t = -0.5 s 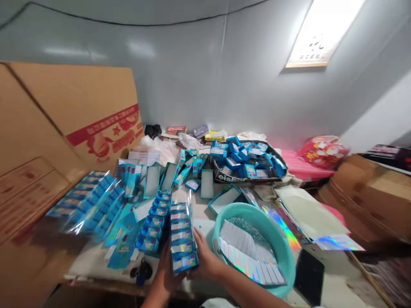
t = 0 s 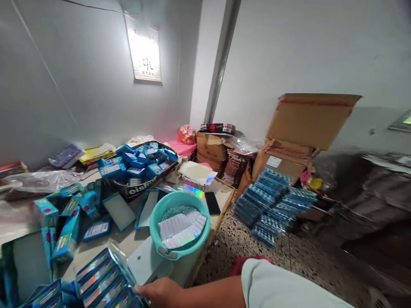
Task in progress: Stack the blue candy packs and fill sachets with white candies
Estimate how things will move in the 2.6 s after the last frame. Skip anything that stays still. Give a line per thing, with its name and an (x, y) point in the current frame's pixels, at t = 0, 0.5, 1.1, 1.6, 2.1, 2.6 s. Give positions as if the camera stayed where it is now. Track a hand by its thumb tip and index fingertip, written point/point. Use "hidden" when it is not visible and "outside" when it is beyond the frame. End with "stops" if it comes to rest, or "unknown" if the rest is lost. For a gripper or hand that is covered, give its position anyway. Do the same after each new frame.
blue candy pack in clear wrap: (112, 299) (109, 292) (106, 306) (103, 307) outside (106, 305)

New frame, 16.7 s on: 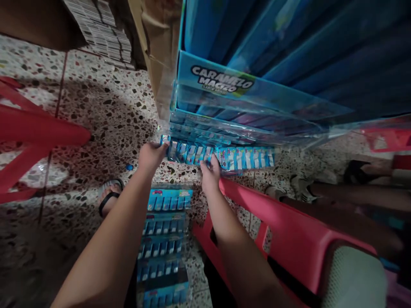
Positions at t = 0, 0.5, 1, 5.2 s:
blue candy pack in clear wrap: (163, 226) (163, 226) (163, 226) (197, 141)
left hand: (170, 144)/(163, 155) (161, 149)/(157, 149) (163, 202)/(159, 198) (165, 134)/(162, 122)
right hand: (201, 161)/(211, 154) (197, 170)/(211, 156) (183, 201)/(186, 198) (233, 143)/(230, 150)

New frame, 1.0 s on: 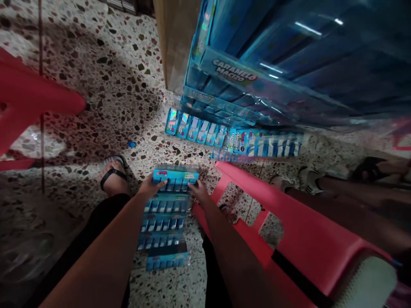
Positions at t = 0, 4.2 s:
blue candy pack in clear wrap: (166, 205) (222, 111)
left hand: (168, 182)/(163, 178) (185, 90)/(179, 74)
right hand: (189, 183)/(192, 180) (281, 115)/(264, 127)

